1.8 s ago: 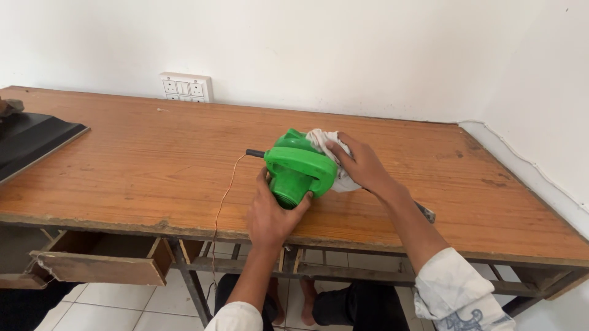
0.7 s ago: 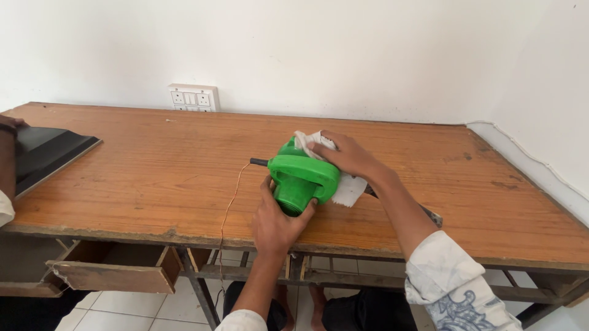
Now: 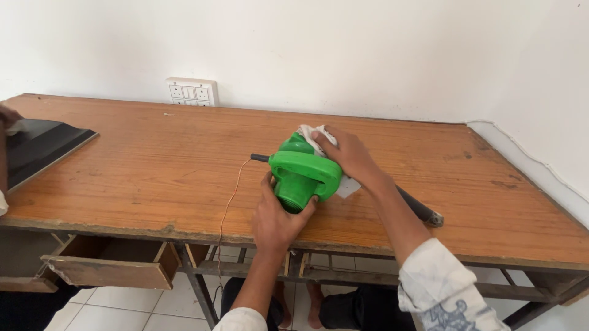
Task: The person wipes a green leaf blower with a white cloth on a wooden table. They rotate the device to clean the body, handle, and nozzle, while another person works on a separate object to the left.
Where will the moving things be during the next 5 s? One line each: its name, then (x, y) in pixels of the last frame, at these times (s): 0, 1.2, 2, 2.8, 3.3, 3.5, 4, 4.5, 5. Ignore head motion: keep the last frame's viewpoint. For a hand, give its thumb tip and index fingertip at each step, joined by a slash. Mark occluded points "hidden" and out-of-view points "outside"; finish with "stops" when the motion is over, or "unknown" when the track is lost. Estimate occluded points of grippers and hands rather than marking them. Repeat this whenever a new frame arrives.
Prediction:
green leaf blower: (306, 168) (314, 172) (308, 165) (307, 166) (312, 168) (314, 168) (304, 162) (298, 163) (296, 178)
white cloth: (322, 147) (343, 203) (325, 212) (329, 204) (332, 211) (328, 212) (338, 171) (328, 158) (306, 154)
left hand: (315, 197)/(269, 169) (318, 200)/(273, 170) (313, 195)/(270, 174) (310, 191)/(273, 175) stops
right hand: (314, 135)/(320, 142) (347, 189)/(346, 176) (334, 190)/(324, 185) (327, 189)/(327, 172) (346, 189)/(342, 175) (340, 190)/(342, 181) (330, 187)/(341, 163) (331, 167)/(331, 147) (315, 155)/(315, 143)

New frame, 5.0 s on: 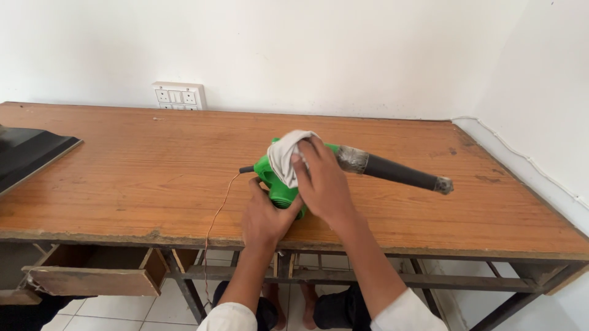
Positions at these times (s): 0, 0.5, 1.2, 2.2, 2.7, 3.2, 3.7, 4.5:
green leaf blower: (281, 179) (279, 182) (278, 182) (297, 166) (307, 171) (319, 175) (320, 174) (311, 168)
white cloth: (288, 155) (273, 163) (272, 162) (322, 208) (339, 209) (335, 227) (334, 211) (314, 202)
left hand: (304, 193)/(261, 178) (305, 195)/(262, 180) (307, 199)/(264, 182) (299, 192)/(266, 185) (300, 194)/(264, 176) (283, 182)/(269, 192) (286, 197)/(275, 173) (295, 192)/(277, 170)
right hand: (296, 156)/(297, 144) (287, 169)/(276, 159) (281, 163)/(281, 155) (332, 192)/(330, 181) (355, 190)/(361, 177) (348, 220)/(364, 198) (314, 232)/(331, 202) (315, 221)/(318, 195)

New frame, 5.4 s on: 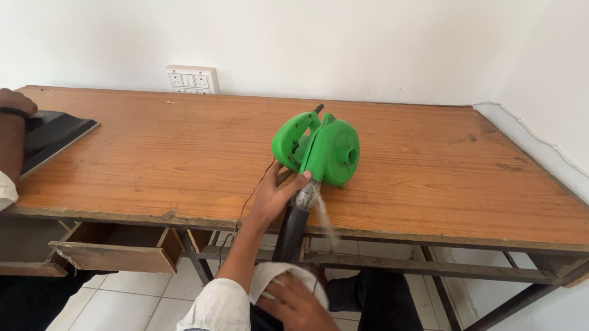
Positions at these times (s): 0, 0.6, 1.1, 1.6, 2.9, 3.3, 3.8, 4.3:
green leaf blower: (321, 154) (320, 153) (321, 154) (325, 144) (323, 138) (317, 150) (316, 151) (320, 153)
white cloth: (283, 278) (286, 275) (293, 256) (318, 165) (309, 145) (347, 137) (349, 139) (352, 176)
right hand: (280, 313)/(267, 298) (275, 304)/(268, 289) (293, 283)/(278, 266) (322, 191)/(317, 165) (314, 178)/(311, 149) (343, 142)/(343, 128) (348, 147)/(351, 129) (360, 162)/(365, 149)

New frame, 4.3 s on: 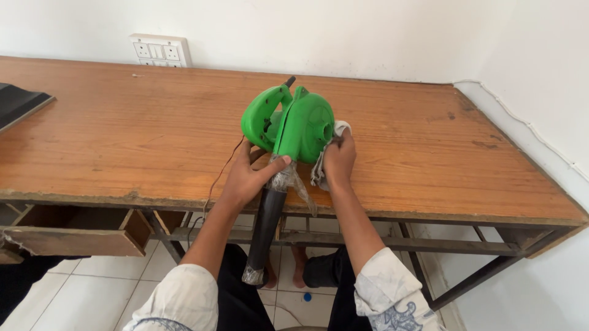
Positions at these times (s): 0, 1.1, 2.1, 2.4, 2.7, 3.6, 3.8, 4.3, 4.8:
green leaf blower: (294, 129) (293, 127) (295, 127) (290, 117) (282, 125) (290, 116) (282, 128) (280, 126) (294, 124)
white cloth: (329, 154) (327, 152) (314, 167) (288, 127) (311, 98) (288, 130) (296, 104) (294, 115) (296, 157)
right hand: (337, 140)/(343, 126) (326, 147)/(330, 138) (316, 170)/(315, 159) (296, 158)/(286, 131) (303, 101)/(304, 90) (289, 151)/(284, 139) (289, 119)/(288, 103) (285, 133)/(292, 109) (283, 184)/(292, 154)

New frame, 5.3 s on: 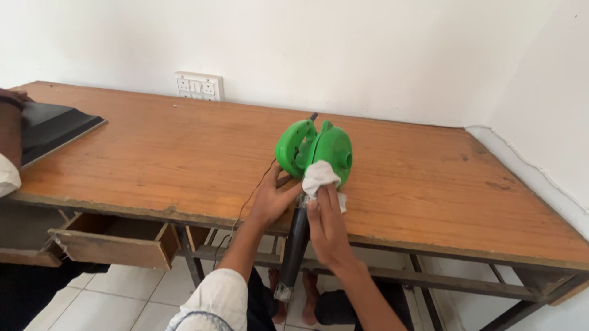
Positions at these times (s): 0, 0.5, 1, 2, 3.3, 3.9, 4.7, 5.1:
green leaf blower: (318, 154) (314, 151) (307, 151) (308, 153) (313, 164) (319, 148) (334, 160) (334, 160)
white cloth: (320, 179) (323, 153) (327, 133) (336, 135) (322, 143) (335, 142) (331, 137) (332, 131)
left hand: (305, 184)/(292, 159) (306, 180)/(292, 158) (310, 183)/(292, 155) (322, 196)/(291, 160) (317, 199)/(292, 163) (344, 171)/(340, 133) (335, 148)/(319, 125) (329, 142)/(324, 115)
right hand: (312, 203)/(317, 177) (308, 168)/(312, 151) (312, 143)/(322, 128) (312, 145)/(334, 127) (319, 150)/(326, 129) (347, 141)/(333, 134) (357, 164)/(360, 156) (356, 168)/(363, 155)

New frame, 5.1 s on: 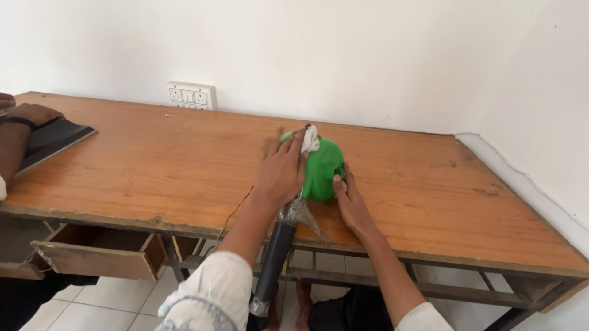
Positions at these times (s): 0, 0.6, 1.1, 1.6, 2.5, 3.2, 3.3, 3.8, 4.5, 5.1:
green leaf blower: (316, 168) (306, 160) (310, 163) (311, 165) (314, 165) (313, 168) (314, 170) (310, 174) (296, 166) (291, 160)
white cloth: (310, 140) (311, 166) (304, 183) (306, 201) (292, 203) (276, 193) (271, 191) (256, 170) (309, 189) (312, 175)
left hand: (307, 151)/(303, 124) (307, 192)/(332, 174) (295, 209)/(294, 176) (313, 218)/(323, 190) (294, 237)/(275, 187) (273, 225)/(272, 180) (264, 224)/(266, 176) (235, 190)/(252, 156) (315, 212)/(335, 178) (330, 203)/(348, 173)
right hand: (337, 176)/(346, 162) (334, 180)/(343, 159) (336, 176)/(344, 158) (339, 180)/(344, 163) (342, 175)/(352, 171) (345, 175)/(351, 176) (345, 176)/(362, 171) (342, 182)/(347, 191) (334, 204)/(333, 194) (338, 201)/(333, 191)

